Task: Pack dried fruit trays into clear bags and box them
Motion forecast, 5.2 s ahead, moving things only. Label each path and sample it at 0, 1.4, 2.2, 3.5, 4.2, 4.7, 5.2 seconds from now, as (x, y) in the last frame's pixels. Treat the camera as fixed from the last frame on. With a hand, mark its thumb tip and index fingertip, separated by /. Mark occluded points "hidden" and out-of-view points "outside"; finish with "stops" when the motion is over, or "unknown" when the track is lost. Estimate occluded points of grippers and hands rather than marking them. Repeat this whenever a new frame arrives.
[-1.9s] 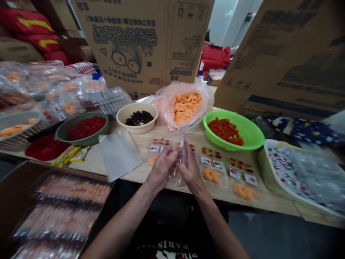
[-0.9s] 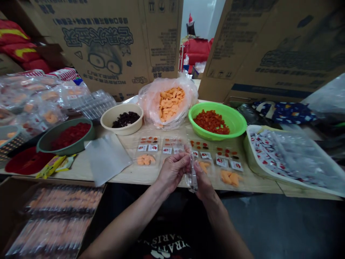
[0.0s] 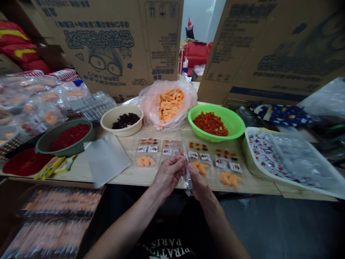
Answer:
clear tray of dried fruit: (147, 153) (147, 153) (147, 153) (147, 153) (147, 153) (146, 155) (149, 164)
clear plastic bag: hidden hidden hidden (110, 156) (103, 158) (106, 157) (126, 149)
left hand: (186, 160)/(186, 160) (194, 151)/(187, 145) (151, 157)/(150, 149) (110, 164)/(111, 166) (98, 170)/(103, 160) (102, 172)/(113, 167) (131, 169)/(140, 156)
right hand: (189, 165)/(178, 157) (225, 170)/(233, 158) (186, 163)/(188, 150) (139, 152)/(139, 143) (122, 160)/(117, 155) (140, 155)/(140, 144) unknown

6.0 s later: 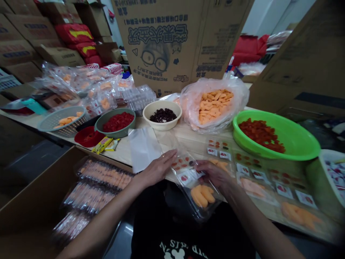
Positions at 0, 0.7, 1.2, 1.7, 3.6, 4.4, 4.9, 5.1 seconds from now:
clear tray of dried fruit: (194, 183) (182, 167) (185, 151) (194, 144) (184, 145) stops
clear tray of dried fruit: (219, 157) (219, 157) (219, 157) (219, 153) (185, 176) (153, 199) (137, 211) (139, 203)
clear plastic bag: (175, 155) (182, 158) (185, 148) (195, 142) (184, 143) stops
left hand: (165, 167)/(180, 155) (183, 195)/(184, 178) (179, 167)/(182, 165) (190, 160)/(199, 155) (144, 166)/(146, 167) (141, 164)/(143, 164) (136, 167)/(142, 163) (135, 165)/(143, 157)
right hand: (195, 169)/(192, 166) (190, 160)/(187, 155) (187, 177)/(180, 177) (229, 156)/(228, 151) (190, 167)/(191, 159) (160, 182)/(159, 178) (149, 192)/(147, 187) (147, 185)/(146, 182)

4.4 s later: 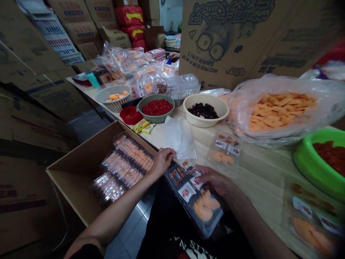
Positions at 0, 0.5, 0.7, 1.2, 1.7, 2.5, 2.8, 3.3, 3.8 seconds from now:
clear tray of dried fruit: (193, 196) (189, 206) (188, 197) (192, 196) (195, 175) (193, 164) (186, 163) (188, 147) (198, 152)
clear plastic bag: (179, 140) (178, 138) (179, 139) (180, 138) (181, 137) (184, 140) (183, 148) (186, 141) (196, 146)
left hand: (173, 154)/(175, 154) (170, 156)/(177, 154) (169, 154)/(178, 148) (168, 154)/(181, 149) (173, 163)/(195, 155) (175, 168)/(192, 155) (185, 193)/(189, 166) (185, 169)/(183, 155) (188, 170)/(185, 161)
right hand: (195, 180)/(191, 174) (191, 188)/(184, 180) (188, 179)/(181, 174) (190, 174)/(185, 173) (197, 160)/(197, 151) (197, 151)/(200, 145) (193, 163)/(189, 151) (183, 159)/(181, 155) (193, 174)/(183, 166)

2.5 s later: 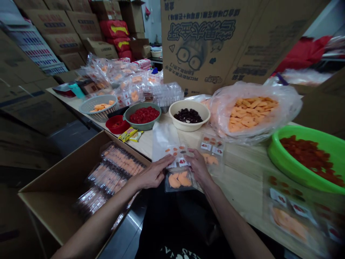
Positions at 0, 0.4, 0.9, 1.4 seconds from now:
clear tray of dried fruit: (178, 168) (173, 168) (173, 152) (181, 156)
clear plastic bag: (170, 145) (170, 153) (173, 146) (181, 150)
left hand: (163, 174)/(177, 159) (174, 198)/(176, 171) (174, 173)/(170, 160) (176, 175)/(172, 166)
right hand: (184, 155)/(186, 149) (181, 167)/(177, 155) (171, 164)/(169, 160) (180, 178)/(170, 171)

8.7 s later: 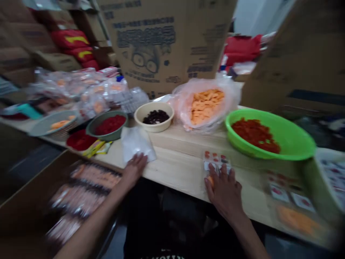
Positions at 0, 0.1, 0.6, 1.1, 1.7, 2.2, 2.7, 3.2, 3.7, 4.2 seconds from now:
clear tray of dried fruit: (217, 168) (211, 166) hidden hidden (204, 168) (203, 163) (203, 171) (201, 222) (208, 229) (213, 204)
clear plastic bag: (137, 145) (137, 145) (130, 154) (129, 151) (131, 149) (173, 162) (197, 154) (189, 154) (188, 154) (195, 155)
left hand: (144, 167)/(147, 160) (147, 169)/(151, 165) (146, 164)/(149, 160) (145, 165)/(146, 165) (139, 158)/(139, 161) (160, 169)/(169, 163) (179, 161)/(184, 161) (179, 162)/(185, 165) (180, 167)/(197, 162) (182, 176)/(204, 173)
right hand: (208, 178)/(212, 166) (203, 174)/(207, 163) (153, 164)/(150, 155) (149, 158)/(149, 159) (145, 160)/(146, 159) (196, 161)/(194, 157) (212, 164)/(212, 162) (206, 196)/(196, 187) (210, 201)/(199, 194) (212, 183)/(210, 179)

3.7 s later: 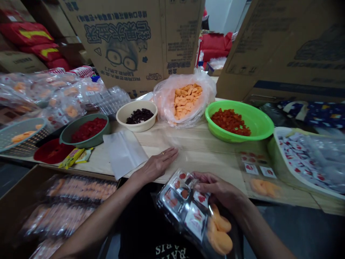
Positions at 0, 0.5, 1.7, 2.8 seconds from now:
clear tray of dried fruit: (195, 212) (200, 190) (176, 155) (202, 151)
clear tray of dried fruit: (259, 174) (259, 174) (259, 174) (237, 163)
clear plastic bag: (172, 147) (178, 148) (175, 150) (201, 154)
left hand: (167, 161)/(181, 154) (170, 170)/(188, 163) (175, 174)/(177, 165) (233, 198)/(239, 188)
right hand: (195, 187)/(186, 183) (198, 171)/(196, 168) (184, 181)/(171, 176) (249, 165)/(250, 174)

